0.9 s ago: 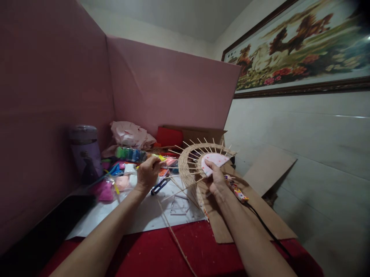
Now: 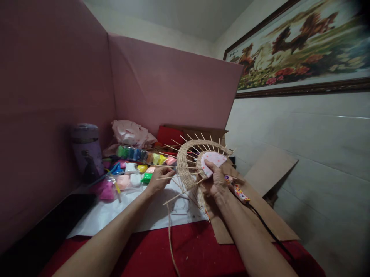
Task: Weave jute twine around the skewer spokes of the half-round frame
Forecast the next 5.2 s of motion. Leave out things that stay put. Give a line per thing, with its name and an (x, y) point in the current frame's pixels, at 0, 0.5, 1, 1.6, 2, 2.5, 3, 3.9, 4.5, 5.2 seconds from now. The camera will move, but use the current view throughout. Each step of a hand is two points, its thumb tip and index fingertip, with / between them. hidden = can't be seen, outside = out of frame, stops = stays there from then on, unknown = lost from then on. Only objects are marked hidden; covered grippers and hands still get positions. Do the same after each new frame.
half-round woven skewer frame: (203, 156) (203, 155) (206, 154) (210, 155) (210, 155) (198, 156) (197, 155) (197, 157) (199, 157) (196, 161)
jute twine strand: (169, 212) (177, 211) (190, 210) (193, 201) (192, 201) (189, 203) (173, 207) (173, 210) (169, 209) (169, 209)
left hand: (178, 171)/(174, 177) (189, 177)/(189, 183) (196, 184)/(194, 189) (175, 164)/(175, 171) (177, 168)/(175, 170) (178, 163)/(176, 154) (176, 160)/(175, 161) (167, 159)/(167, 158) (153, 155)/(156, 153) (154, 156)/(158, 153)

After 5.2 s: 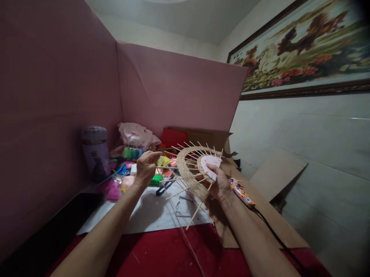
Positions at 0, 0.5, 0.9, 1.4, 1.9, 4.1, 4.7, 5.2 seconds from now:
half-round woven skewer frame: (199, 163) (198, 163) (196, 164) (200, 161) (201, 157) (174, 181) (170, 180) (169, 180)
jute twine strand: (173, 210) (169, 209) (180, 212) (183, 212) (181, 212) hidden (207, 204) (209, 207)
left hand: (158, 158)/(163, 155) (164, 161)/(160, 159) (177, 170)/(174, 168) (181, 173)/(179, 170) (177, 171)/(174, 170) (166, 157)/(169, 160) (163, 158)/(164, 160) (160, 159)/(163, 161)

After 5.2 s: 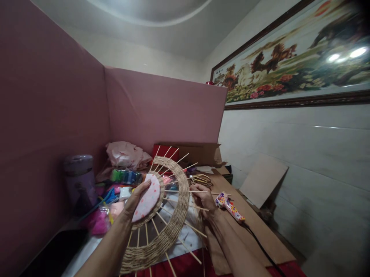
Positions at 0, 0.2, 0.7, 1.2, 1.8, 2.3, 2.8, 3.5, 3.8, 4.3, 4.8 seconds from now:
half-round woven skewer frame: (161, 205) (158, 204) (156, 201) (153, 199) (152, 198) (152, 196) (154, 192) (149, 189) (151, 191) stops
jute twine strand: (202, 231) (202, 231) (207, 222) (207, 221) (199, 223) (206, 226) (211, 233) (203, 221) (202, 225) (202, 227) (205, 227)
left hand: (151, 183)/(154, 184) (149, 182)/(152, 184) (147, 181)/(147, 180) (143, 180)/(144, 181) (141, 183)/(148, 183) (139, 181)/(143, 180) (141, 178)/(142, 179) (136, 177)/(139, 177) (140, 180)/(144, 181) (140, 182)/(145, 180) (144, 182)/(148, 179)
right hand: (193, 183)/(190, 183) (190, 189)/(190, 191) (196, 184)/(194, 188) (192, 190)/(190, 195) (183, 196)/(182, 199) (189, 190)/(186, 195) (188, 193)/(185, 195) (192, 188)/(189, 196) (184, 190)/(184, 199) (181, 195)/(180, 201) (181, 196)/(181, 201)

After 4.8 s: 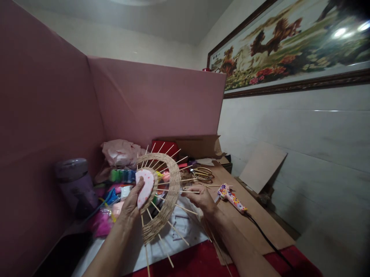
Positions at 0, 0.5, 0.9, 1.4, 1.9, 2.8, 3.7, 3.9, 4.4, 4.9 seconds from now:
half-round woven skewer frame: (155, 189) (153, 181) (153, 181) (152, 179) (148, 177) (155, 178) (157, 173) (159, 175) (153, 159) (161, 147)
jute twine strand: (208, 223) (212, 224) (199, 201) (194, 205) (197, 205) (202, 226) (208, 226) (208, 226) (205, 216) (193, 183)
left hand: (144, 181)/(148, 178) (142, 179)/(146, 175) (140, 179)/(144, 176) (139, 179)/(144, 175) (136, 180)/(141, 174) (147, 181)/(151, 176) (152, 182)/(155, 175) (155, 184)/(157, 176) (155, 171)/(158, 168) (164, 159)/(165, 155)
right hand: (183, 194)/(183, 199) (186, 187)/(185, 193) (186, 190)/(186, 196) (182, 200)/(178, 202) (185, 196)/(184, 204) (181, 205)/(180, 209) (186, 197)/(184, 203) (187, 196)/(185, 199) (192, 190)/(189, 193) (193, 184)/(189, 185)

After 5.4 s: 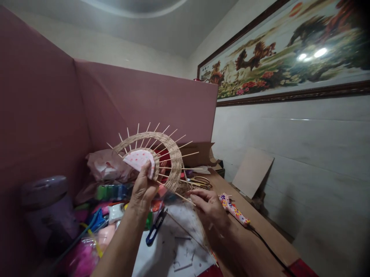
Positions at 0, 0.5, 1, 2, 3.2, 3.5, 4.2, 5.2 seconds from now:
half-round woven skewer frame: (152, 153) (149, 151) (149, 153) (157, 152) (164, 160) (165, 162) (165, 163) hidden
jute twine strand: (188, 189) (185, 193) (183, 196) (195, 186) (195, 187) (196, 184) (204, 182) (207, 175)
left hand: (151, 164)/(152, 161) (149, 162)/(150, 159) (153, 163)/(154, 157) (159, 163)/(160, 161) (164, 167)/(165, 165) stops
right hand: (190, 196)/(184, 196) (184, 196)/(176, 195) (184, 203)/(178, 201) (200, 184)/(199, 188) (201, 190)/(199, 190) (200, 184)/(199, 186) (210, 180)/(210, 184) (212, 170)/(212, 172)

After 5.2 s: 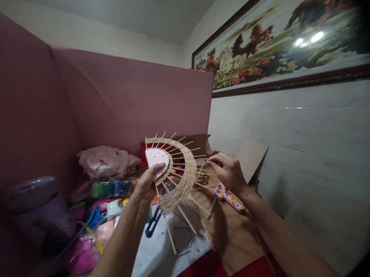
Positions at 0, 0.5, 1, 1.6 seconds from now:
right hand: (207, 162)/(207, 164) (213, 166)/(213, 169) (213, 163)/(212, 165) (208, 163)/(208, 165)

